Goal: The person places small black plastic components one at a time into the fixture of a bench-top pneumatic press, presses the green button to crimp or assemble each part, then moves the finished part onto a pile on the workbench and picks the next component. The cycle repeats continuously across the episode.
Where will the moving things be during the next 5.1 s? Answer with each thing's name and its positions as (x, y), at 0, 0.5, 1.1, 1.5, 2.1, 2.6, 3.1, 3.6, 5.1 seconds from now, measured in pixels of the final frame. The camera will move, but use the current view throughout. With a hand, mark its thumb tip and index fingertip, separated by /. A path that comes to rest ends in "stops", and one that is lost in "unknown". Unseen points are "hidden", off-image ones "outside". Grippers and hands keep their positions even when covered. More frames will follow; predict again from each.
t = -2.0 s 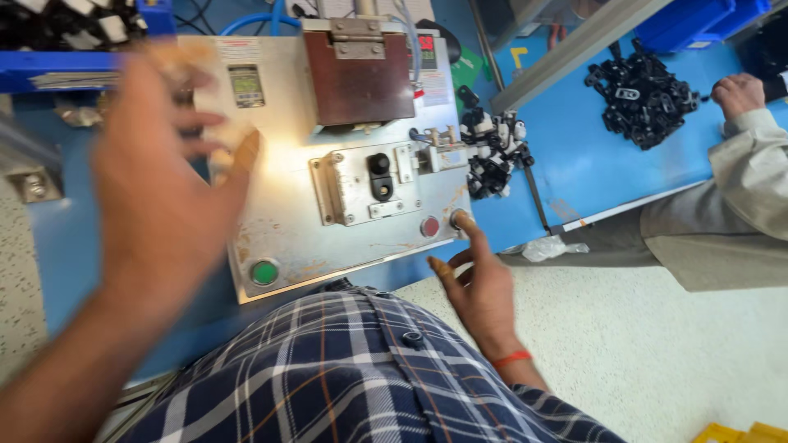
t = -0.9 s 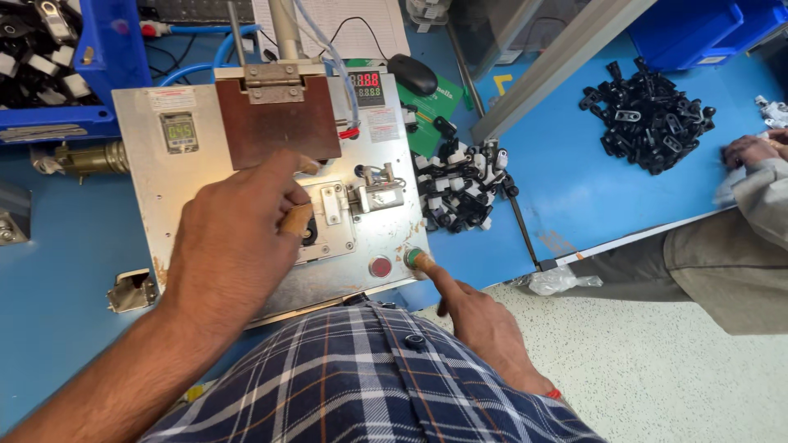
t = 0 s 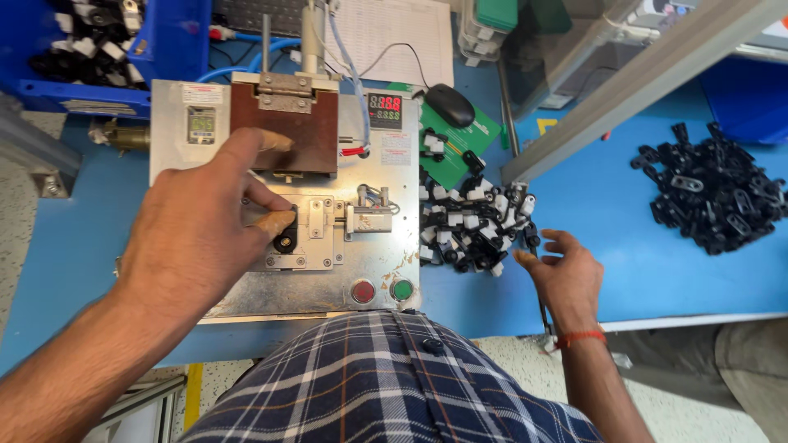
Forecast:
black and white plastic component: (286, 234) (286, 234) (286, 234) (286, 234) (296, 220) (202, 240) (106, 261) hidden hidden
black and white plastic component: (531, 241) (548, 239) (437, 311) (428, 342) (405, 334) (365, 277) (315, 229) (338, 265) (311, 230)
left hand: (273, 227)/(274, 151) (272, 223)/(266, 149) (305, 234)/(285, 186) (283, 249)/(270, 203) (318, 220)/(319, 175) (320, 165)/(333, 125) (137, 258)/(128, 216) unknown
right hand: (515, 256)/(547, 237) (543, 243)/(560, 229) (433, 309)/(445, 264) (410, 348)/(419, 287) (432, 327)/(416, 307) (368, 266)/(385, 255) (311, 216)/(324, 201) (329, 254)/(371, 223) (297, 223)/(323, 211)

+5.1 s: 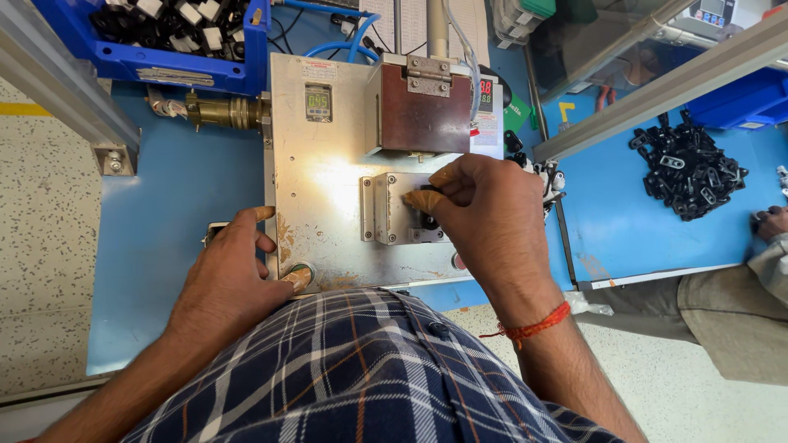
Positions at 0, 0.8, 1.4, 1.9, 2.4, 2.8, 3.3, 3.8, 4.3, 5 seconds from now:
black and white plastic component: hidden hidden hidden hidden hidden hidden hidden (527, 201) (553, 210) (478, 307)
left hand: (299, 289)/(262, 216) (288, 246)/(253, 195) (349, 231)/(338, 179) (427, 196)/(436, 161) (419, 191)/(427, 158) (403, 189)/(408, 138) (397, 187)/(402, 132) (408, 186)/(412, 124) (409, 192)/(411, 139) (431, 204)/(428, 162)
right hand: (417, 200)/(436, 189) (411, 192)/(433, 180) (459, 276)/(493, 241) (465, 306)/(484, 250) (486, 301)/(483, 246) (494, 292)/(500, 230) (521, 248)/(532, 214) (518, 212)/(527, 189) (552, 209)/(549, 188) (470, 317)/(480, 252)

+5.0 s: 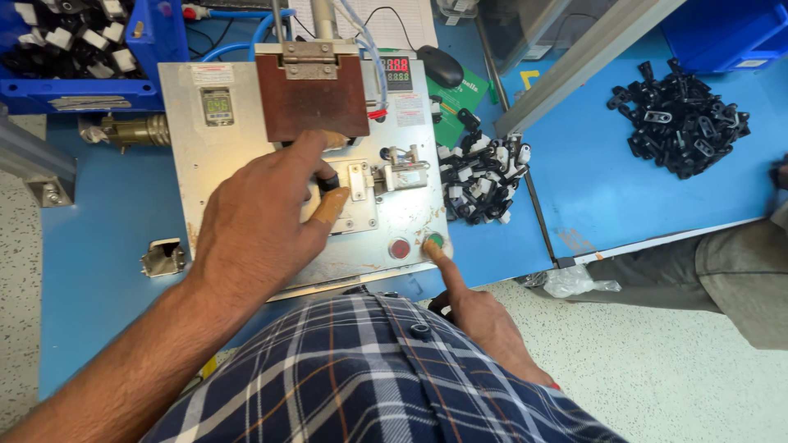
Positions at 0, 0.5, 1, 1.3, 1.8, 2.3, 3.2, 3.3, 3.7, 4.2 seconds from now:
black and white plastic component: (329, 188) (329, 192) (336, 194) (263, 201) (127, 214) hidden hidden hidden hidden hidden
black and white plastic component: (441, 304) (441, 269) (409, 246) (369, 209) (327, 196) (333, 191) stops
left hand: (342, 200)/(331, 156) (340, 195)/(342, 138) (334, 184)/(340, 136) (294, 30)/(280, 31) (133, 184)/(122, 112) (163, 103)/outside (337, 190)/(336, 164) (334, 186)/(333, 157) (332, 185)/(324, 141) (334, 177)/(312, 123)
right hand: (431, 316)/(437, 246) (444, 266)/(435, 245) (416, 240)/(421, 218) (361, 202)/(376, 188) (314, 186)/(331, 172) (399, 273)/(441, 234) (419, 309)/(446, 238) (424, 307)/(445, 236) (445, 275)/(451, 233) (499, 226)/(501, 214)

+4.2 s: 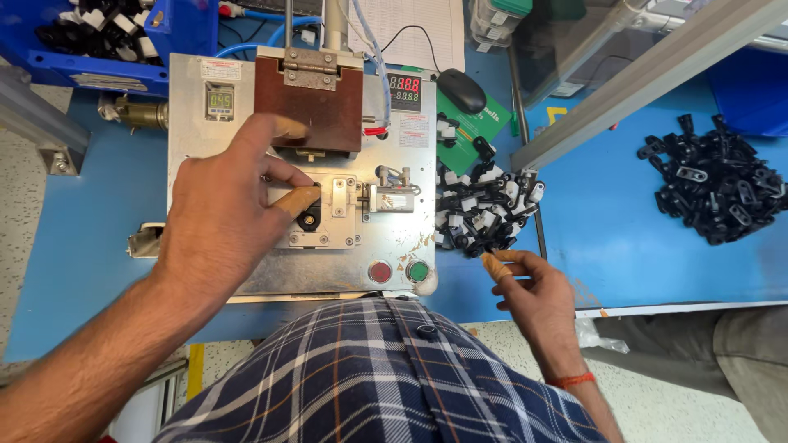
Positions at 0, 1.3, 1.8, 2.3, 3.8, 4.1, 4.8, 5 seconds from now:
black and white plastic component: hidden (504, 245) (435, 329) (415, 291) (306, 205) (311, 212) stops
left hand: (310, 193)/(296, 135) (313, 207)/(308, 146) (290, 239)/(298, 159) (311, 212)/(312, 150) unknown
right hand: (491, 267)/(497, 254) (514, 240)/(505, 226) (414, 334)/(429, 267) (423, 282)/(417, 273) (283, 201)/(312, 169) (358, 317)/(413, 261) (395, 350)/(427, 275) (419, 356)/(430, 271)

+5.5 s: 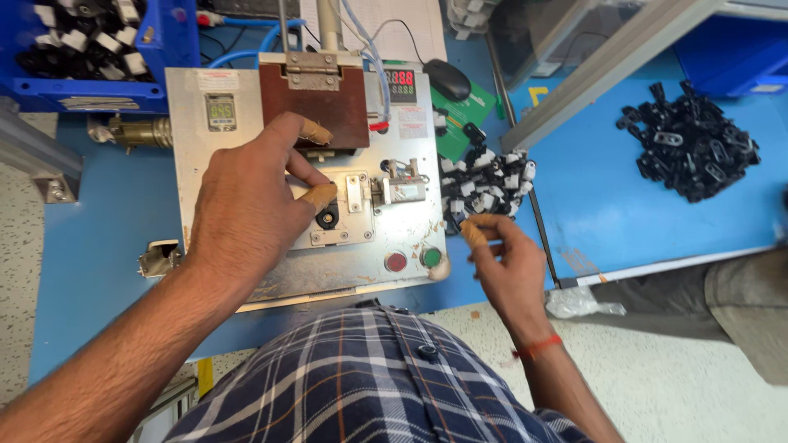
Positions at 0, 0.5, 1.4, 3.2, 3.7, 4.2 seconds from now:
black and white plastic component: (326, 210) (326, 210) (326, 210) hidden (122, 218) hidden
black and white plastic component: hidden hidden (480, 262) (352, 222) (330, 207) (328, 207)
left hand: (326, 193)/(317, 145) (331, 187)/(327, 126) (326, 198)/(323, 136) (275, 38)/(251, 23) (119, 203)/(108, 140) unknown
right hand: (463, 236)/(468, 220) (451, 204)/(448, 184) (470, 260)/(468, 243) (348, 216)/(362, 199) (316, 194)/(330, 177) (397, 294)/(434, 248)

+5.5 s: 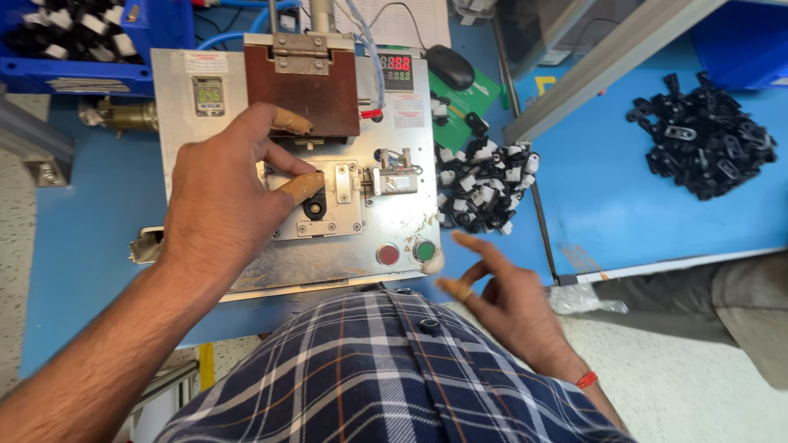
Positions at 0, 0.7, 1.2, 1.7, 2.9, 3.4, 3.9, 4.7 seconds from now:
black and white plastic component: (314, 202) (314, 202) (314, 202) (314, 202) (210, 111) (72, 180) outside hidden
black and white plastic component: hidden hidden (483, 211) (449, 310) (344, 215) (327, 193) (323, 199) (323, 199)
left hand: (310, 183)/(297, 133) (315, 176)/(311, 107) (314, 184)/(304, 125) (294, 222)/(283, 169) (165, 70)/(148, 22) (42, 152)/(16, 69) (20, 88)/outside (315, 195)/(321, 165)
right hand: (443, 292)/(454, 237) (462, 208)/(449, 189) (474, 218)/(479, 198) (430, 323)/(428, 254) (327, 213)/(345, 193) (298, 182)/(304, 162) (370, 304)/(426, 250) (417, 315)/(437, 243)

